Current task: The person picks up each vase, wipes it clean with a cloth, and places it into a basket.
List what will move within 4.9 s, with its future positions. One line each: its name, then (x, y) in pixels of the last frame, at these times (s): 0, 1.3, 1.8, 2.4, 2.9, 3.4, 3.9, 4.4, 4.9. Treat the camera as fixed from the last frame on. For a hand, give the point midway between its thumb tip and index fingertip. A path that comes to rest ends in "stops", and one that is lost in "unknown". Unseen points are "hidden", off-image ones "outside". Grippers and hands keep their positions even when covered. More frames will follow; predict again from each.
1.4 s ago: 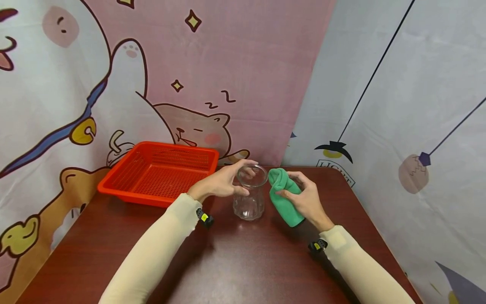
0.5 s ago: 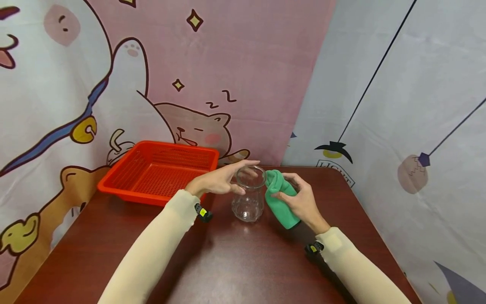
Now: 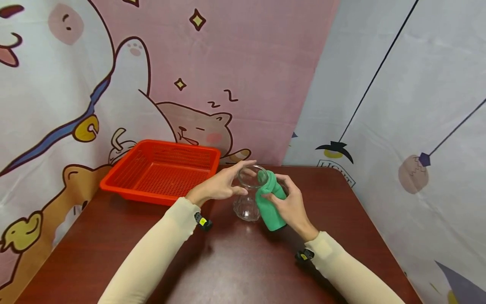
green cloth: (270, 201) (270, 203) (271, 209) (272, 213) stops
right hand: (271, 185) (267, 191) (267, 199) (268, 205) (269, 212) (270, 212) (268, 213) (268, 210) (267, 204)

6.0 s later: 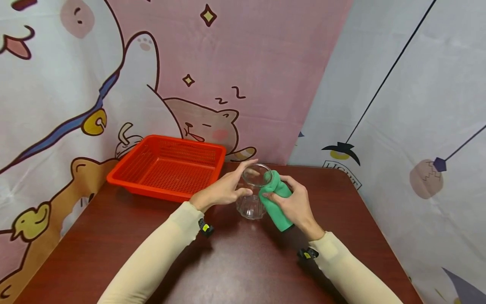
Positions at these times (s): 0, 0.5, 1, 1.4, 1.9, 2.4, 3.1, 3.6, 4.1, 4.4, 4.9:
green cloth: (276, 200) (278, 198) (278, 199) (278, 200) (274, 205) (275, 210) (275, 216) stops
right hand: (274, 185) (276, 183) (276, 184) (276, 187) (271, 192) (272, 199) (272, 209) stops

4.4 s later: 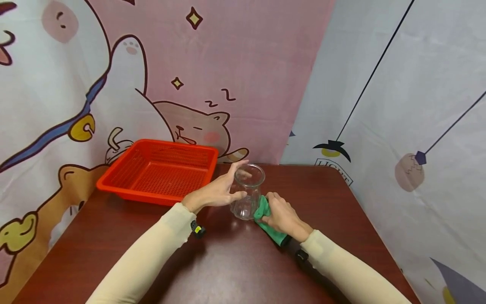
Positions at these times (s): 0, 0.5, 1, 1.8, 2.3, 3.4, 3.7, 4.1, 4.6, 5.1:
green cloth: (268, 219) (269, 218) (268, 218) (268, 214) (268, 211) (269, 198) stops
right hand: (267, 210) (267, 209) (266, 209) (266, 202) (265, 199) (265, 184) (267, 183) (266, 184) stops

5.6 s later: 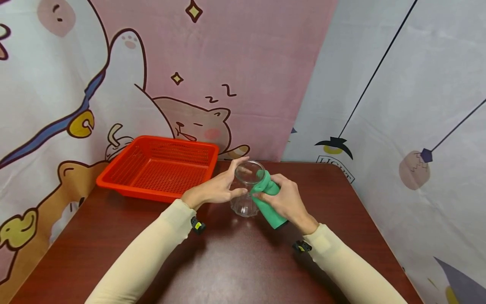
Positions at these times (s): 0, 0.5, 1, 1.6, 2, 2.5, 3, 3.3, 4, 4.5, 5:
green cloth: (268, 198) (268, 205) (269, 209) (270, 213) (270, 215) (269, 216) (270, 216) (269, 215) (268, 207) (268, 203) (268, 195)
right hand: (263, 188) (264, 196) (266, 201) (266, 206) (267, 208) (267, 209) (267, 206) (266, 206) (267, 196) (265, 192) (264, 182)

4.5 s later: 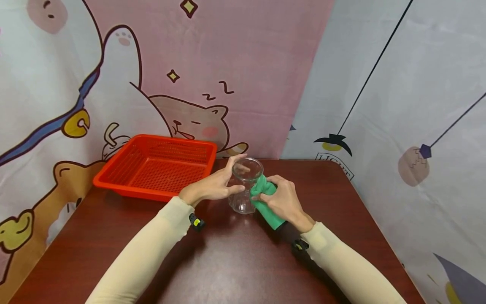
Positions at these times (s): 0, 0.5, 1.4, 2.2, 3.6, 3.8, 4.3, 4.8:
green cloth: (267, 201) (266, 193) (270, 189) (269, 190) (266, 196) (266, 200) (266, 203) (267, 209)
right hand: (264, 190) (262, 181) (266, 175) (264, 177) (259, 188) (260, 192) (260, 196) (262, 202)

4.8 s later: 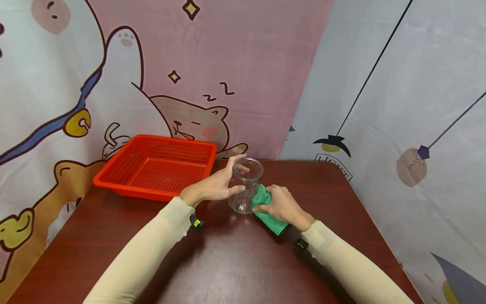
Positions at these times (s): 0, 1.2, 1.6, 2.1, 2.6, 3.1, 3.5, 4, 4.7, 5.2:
green cloth: (267, 209) (267, 214) (266, 214) (265, 212) (265, 208) (265, 203) (264, 196) (267, 191) (274, 182) (278, 181)
right hand: (262, 202) (263, 206) (262, 206) (260, 203) (261, 198) (261, 190) (260, 184) (263, 178) (272, 169) (275, 168)

